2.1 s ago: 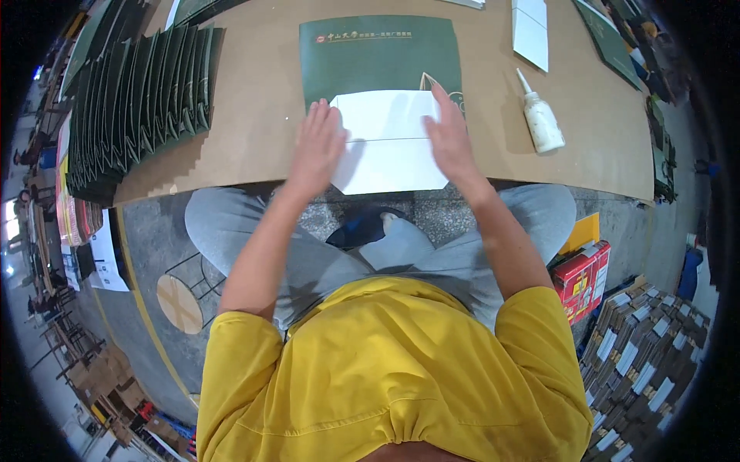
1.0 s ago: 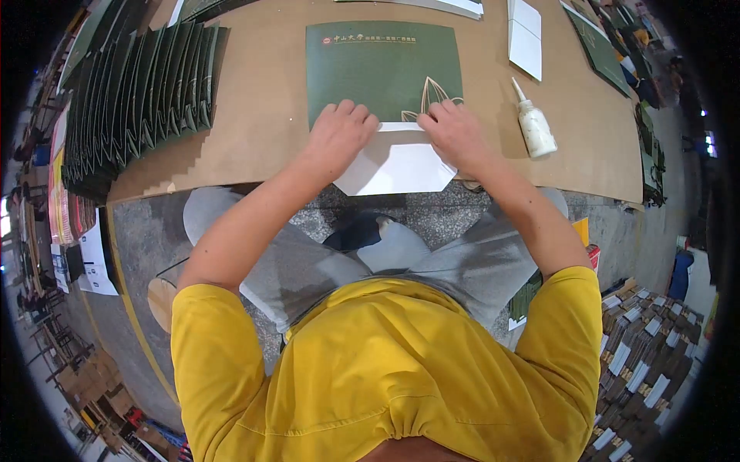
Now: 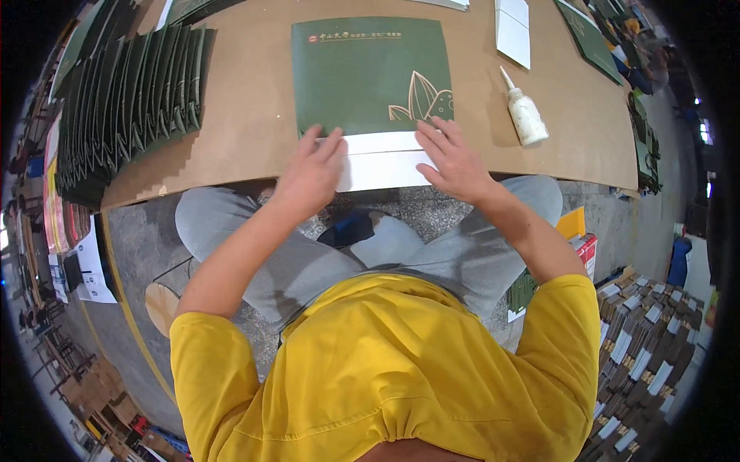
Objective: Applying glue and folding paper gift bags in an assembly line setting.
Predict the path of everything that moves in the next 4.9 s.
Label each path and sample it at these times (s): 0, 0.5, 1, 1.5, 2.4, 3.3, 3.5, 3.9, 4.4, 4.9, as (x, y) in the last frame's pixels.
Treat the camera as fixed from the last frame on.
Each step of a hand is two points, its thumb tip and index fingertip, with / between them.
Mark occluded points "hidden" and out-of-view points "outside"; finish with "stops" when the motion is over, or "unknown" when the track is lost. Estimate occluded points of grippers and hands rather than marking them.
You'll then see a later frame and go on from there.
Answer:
green paper gift bag: (373, 97) (379, 102) (376, 96) (376, 95) (375, 92) (381, 83) (379, 80) (379, 75) (380, 81) (382, 91)
white glue bottle: (525, 114) (525, 114) (525, 114) (525, 114) (525, 114) (448, 123) (395, 123) (369, 116) (391, 113) (512, 138)
left hand: (339, 174)/(343, 141) (314, 176)/(323, 155) (323, 168)/(322, 160) (334, 150)/(325, 148) (359, 142)/(355, 103) (326, 122)/(324, 121) (328, 122)/(326, 121) (331, 122)/(327, 120) (332, 121)/(327, 119) (321, 122)/(318, 121)
right hand: (421, 168)/(418, 134) (447, 180)/(440, 152) (447, 162)/(441, 149) (437, 151)/(438, 142) (398, 124)/(417, 86) (467, 126)/(481, 94) (400, 136)/(412, 85) (375, 126)/(373, 90) (395, 124)/(403, 87) (509, 144)/(540, 122)

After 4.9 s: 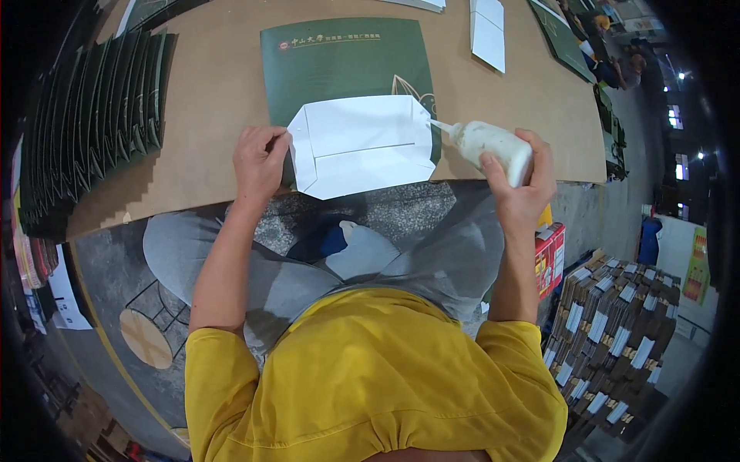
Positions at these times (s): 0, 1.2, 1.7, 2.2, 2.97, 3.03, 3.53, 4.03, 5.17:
white glue bottle: (489, 148) (344, 171) (356, 182) (382, 189) (453, 183) (456, 183) (489, 178) (474, 184) (413, 196)
left hand: (287, 136)/(283, 134) (292, 180)/(296, 149) (292, 179)/(295, 147) (291, 180)/(294, 148) (282, 181)/(287, 150) (281, 181)/(286, 150) (281, 180)/(284, 150) (282, 180)/(285, 149) (289, 180)/(292, 148)
right hand: (487, 154)/(518, 132) (348, 176)/(357, 132) (361, 184)/(368, 143) (385, 194)/(394, 154) (453, 185)/(470, 155) (458, 185)/(474, 155) (488, 179)/(514, 156) (473, 184)/(497, 159) (416, 200)/(436, 164)

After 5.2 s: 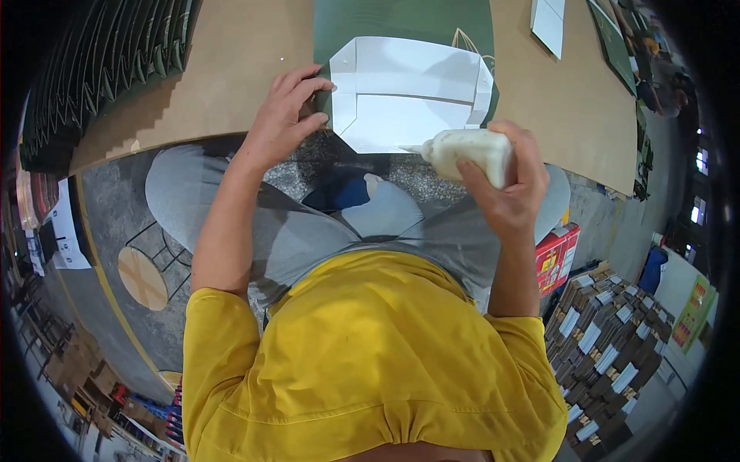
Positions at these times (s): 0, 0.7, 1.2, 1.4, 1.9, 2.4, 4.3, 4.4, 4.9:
green paper gift bag: (406, 55) (404, 54) (404, 52) (405, 51) (402, 53) (403, 51) (193, 11) (199, 0) hidden
white glue bottle: (466, 155) (546, 121) (538, 109) (544, 114) stops
left hand: (322, 118)/(331, 86) (308, 99)/(314, 88) (313, 87)/(313, 62) (312, 87)/(319, 55) (314, 104)/(337, 80) (339, 125)/(337, 95) (184, 30)/(184, 8) (189, 41)/(186, 15) (219, 58)/(221, 34)
right hand: (464, 161)/(492, 128) (556, 132)/(557, 125) (548, 115)/(579, 117) (499, 96)/(498, 75) (487, 105)/(472, 86) (456, 138)/(468, 103) outside outside outside

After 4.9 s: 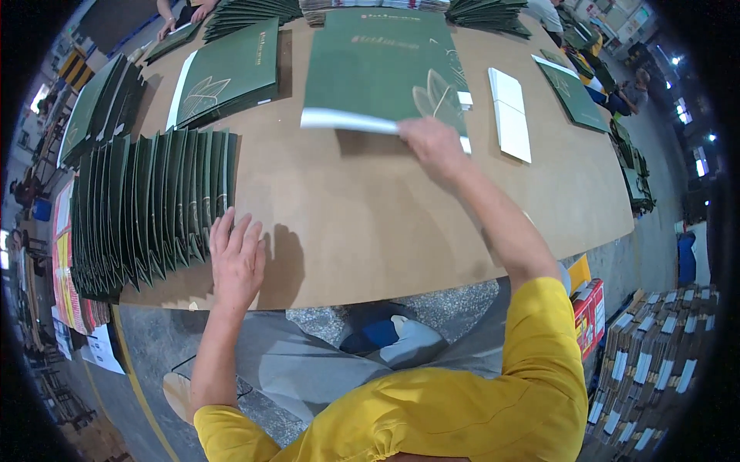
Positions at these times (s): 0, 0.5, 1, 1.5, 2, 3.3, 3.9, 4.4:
green paper gift bag: (384, 83) (397, 245) (389, 249) (407, 238) (377, 254) (389, 228) (384, 238) (383, 243)
left hand: (256, 242)/(254, 222) (319, 180)/(316, 157) (337, 156)/(319, 156) (318, 160)/(308, 164) (268, 162)/(269, 173) (281, 175)/(284, 162) (349, 238)/(316, 206) (314, 206)/(286, 188)
right hand: (409, 140)/(402, 130) (417, 288)/(415, 256) (426, 277)/(427, 246) (477, 231)/(480, 206) (443, 232)/(441, 211) (392, 249)/(420, 195) (404, 203)/(434, 154) (414, 185)/(442, 152)

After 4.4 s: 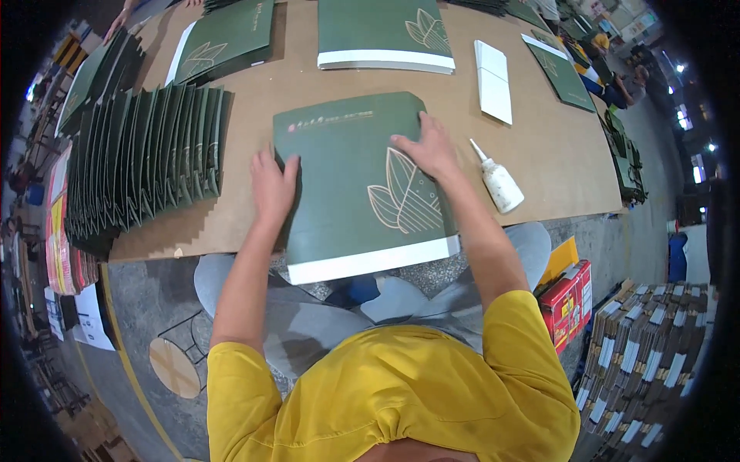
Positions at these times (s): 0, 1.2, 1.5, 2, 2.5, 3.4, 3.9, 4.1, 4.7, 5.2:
green paper gift bag: (363, 187) (378, 184) (369, 180) (367, 173) (366, 177) (374, 181) (370, 169) (370, 162) (370, 158) (370, 164)
left hand: (299, 156)/(273, 141) (345, 141)/(322, 110) (340, 139)/(320, 108) (303, 203)/(290, 175) (306, 226)/(306, 198) (301, 241)/(313, 221) (296, 219)/(300, 216) (292, 213)/(296, 205) (301, 222)/(302, 217) (301, 213)/(302, 214)
right hand: (396, 140)/(424, 113) (398, 127)/(419, 113) (404, 202)/(432, 165) (404, 197)/(431, 162) (433, 208)/(431, 183) (450, 227)/(443, 214) (451, 201)/(439, 193) (454, 193)/(439, 189) (325, 217)/(328, 216) (321, 225)/(318, 212)

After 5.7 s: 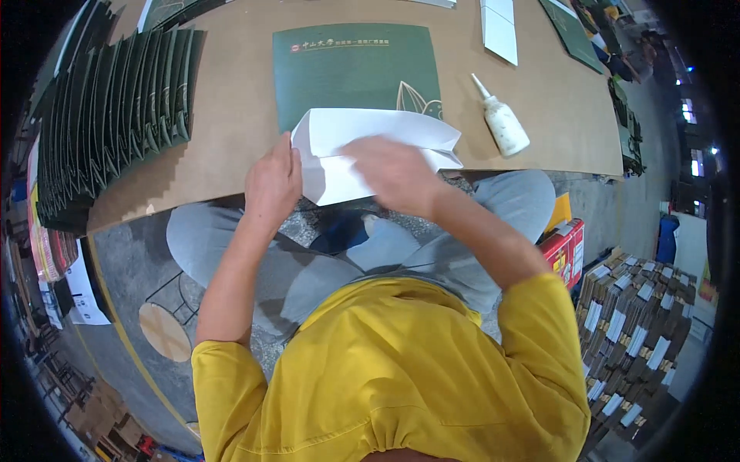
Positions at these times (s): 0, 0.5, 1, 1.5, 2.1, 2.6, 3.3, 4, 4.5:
left hand: (295, 149)/(289, 138) (359, 156)/(356, 134) (430, 149)/(428, 143) (427, 142)/(427, 130) (399, 97)/(412, 100) (348, 90)/(358, 100) (341, 145)/(302, 109) (291, 135)/(293, 122) (311, 164)/(334, 134)
right hand: (365, 164)/(351, 155) (453, 149)/(445, 155) (450, 131)/(445, 147) (451, 127)/(457, 130) (401, 114)/(409, 92) (369, 133)/(396, 97) (364, 132)/(385, 95) (431, 115)/(425, 107) (418, 146)/(400, 125)

